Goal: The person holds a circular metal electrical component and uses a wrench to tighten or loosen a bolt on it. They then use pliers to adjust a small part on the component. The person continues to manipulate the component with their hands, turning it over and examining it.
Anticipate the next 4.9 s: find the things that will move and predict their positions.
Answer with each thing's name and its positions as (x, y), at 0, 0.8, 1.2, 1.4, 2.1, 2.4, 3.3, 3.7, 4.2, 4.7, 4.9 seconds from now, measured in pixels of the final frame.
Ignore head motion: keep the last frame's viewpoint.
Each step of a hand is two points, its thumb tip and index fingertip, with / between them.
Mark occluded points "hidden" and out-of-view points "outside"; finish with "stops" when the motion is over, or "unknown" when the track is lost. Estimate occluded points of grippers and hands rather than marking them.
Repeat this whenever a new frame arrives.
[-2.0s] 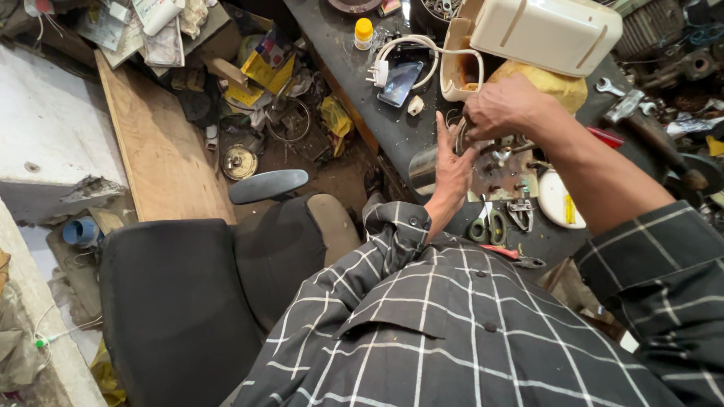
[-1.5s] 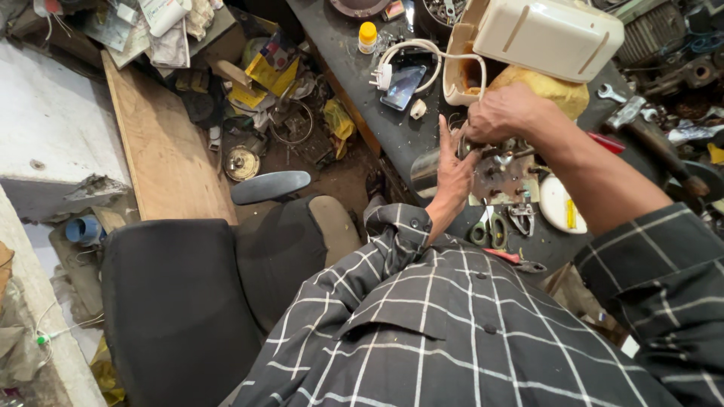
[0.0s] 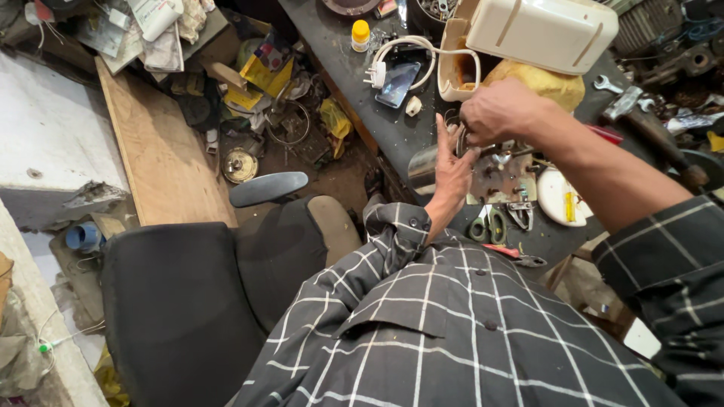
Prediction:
left hand: (477, 151)/(436, 117) (477, 150)/(435, 115) (471, 151)/(427, 118) (470, 156)/(428, 118) (468, 155)/(425, 117) (469, 152)/(424, 117) (473, 154)/(428, 117) (477, 154)/(430, 117) (479, 162)/(438, 120) stops
right hand: (481, 132)/(498, 126) (478, 139)/(500, 131) (470, 136)/(480, 135) (469, 134)/(484, 132) (468, 134)/(485, 136) (470, 137)/(485, 131) (459, 133)/(486, 131) (469, 142)/(478, 137) (479, 143)/(492, 136) (489, 153)/(506, 148) (489, 147)/(498, 145)

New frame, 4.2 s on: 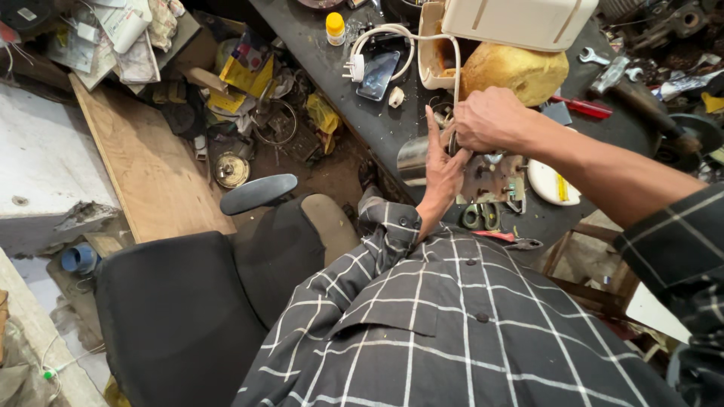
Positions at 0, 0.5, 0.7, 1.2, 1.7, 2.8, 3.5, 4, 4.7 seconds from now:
round rusty metal heater tank with pipe fittings: (471, 168) (473, 171) (472, 170) (460, 174) (459, 172) (463, 170) (455, 167) (389, 160) (389, 163)
left hand: (467, 149)/(423, 109) (474, 152)/(430, 105) (471, 151)/(419, 109) (447, 149)/(407, 118) (443, 151)/(403, 116) (446, 149)/(404, 113) (430, 150)/(391, 116) (356, 158)/(339, 128) (361, 162)/(342, 131)
right hand: (466, 129)/(479, 121) (477, 139)/(493, 133) (476, 133)/(485, 131) (439, 134)/(447, 126) (448, 133)/(462, 122) (449, 130)/(468, 126) (448, 114)/(465, 114) (497, 179)/(498, 177) (457, 201)/(451, 180)

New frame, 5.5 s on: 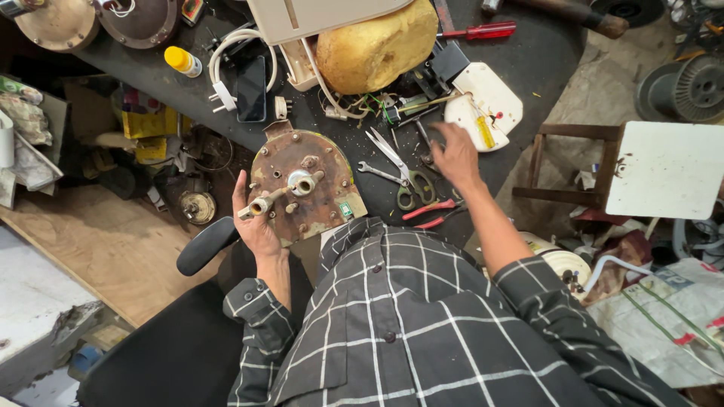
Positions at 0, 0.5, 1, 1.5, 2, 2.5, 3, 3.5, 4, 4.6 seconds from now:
black plastic box-shaped part: (448, 62) (448, 62) (453, 59) (503, 36) (497, 36) stops
small dark metal socket: hidden hidden hidden hidden hidden hidden (441, 77) (449, 104) (482, 123) hidden
right hand: (434, 143)/(433, 126) (456, 90)/(451, 68) (458, 69)/(467, 61) (516, 62)/(513, 52) (487, 64)/(479, 59) (427, 56)/(424, 57) (439, 74)/(437, 66) (459, 108)/(455, 97) (481, 132)/(483, 123) (506, 125)/(517, 119)

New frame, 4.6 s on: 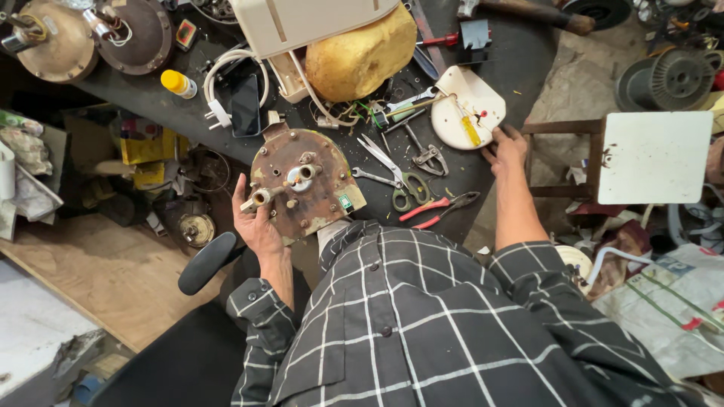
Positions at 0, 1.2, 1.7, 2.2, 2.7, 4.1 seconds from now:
oblong white plastic plate: (475, 96) (472, 140) (488, 129) (465, 101) stops
semicircular white plastic plate: (455, 123) (455, 123) (455, 123) (455, 123) (434, 141) (458, 126)
right hand: (494, 123)/(504, 118) (469, 174)/(466, 173) (505, 154)/(501, 153) (442, 163)/(441, 163) (438, 163)/(442, 158) (467, 126)/(465, 129)

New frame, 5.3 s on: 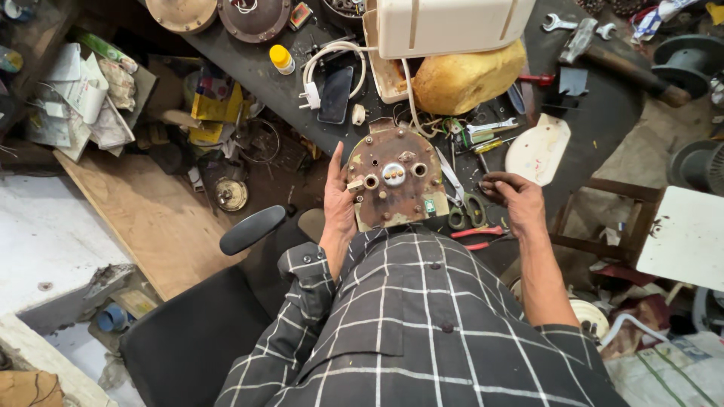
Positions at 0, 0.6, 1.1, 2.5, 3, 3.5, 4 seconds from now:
left hand: (367, 179)/(342, 142) (365, 176)/(357, 128) (367, 177)/(371, 142) (394, 109)/(427, 112) (392, 81)/(438, 117) (394, 106)/(434, 116) (398, 120)/(434, 114)
right hand: (498, 181)/(491, 176) (467, 147)/(458, 140) (460, 155)/(458, 143) (440, 153)/(433, 137) (436, 154)/(434, 136) (420, 161)/(433, 146) (433, 162)/(436, 127)

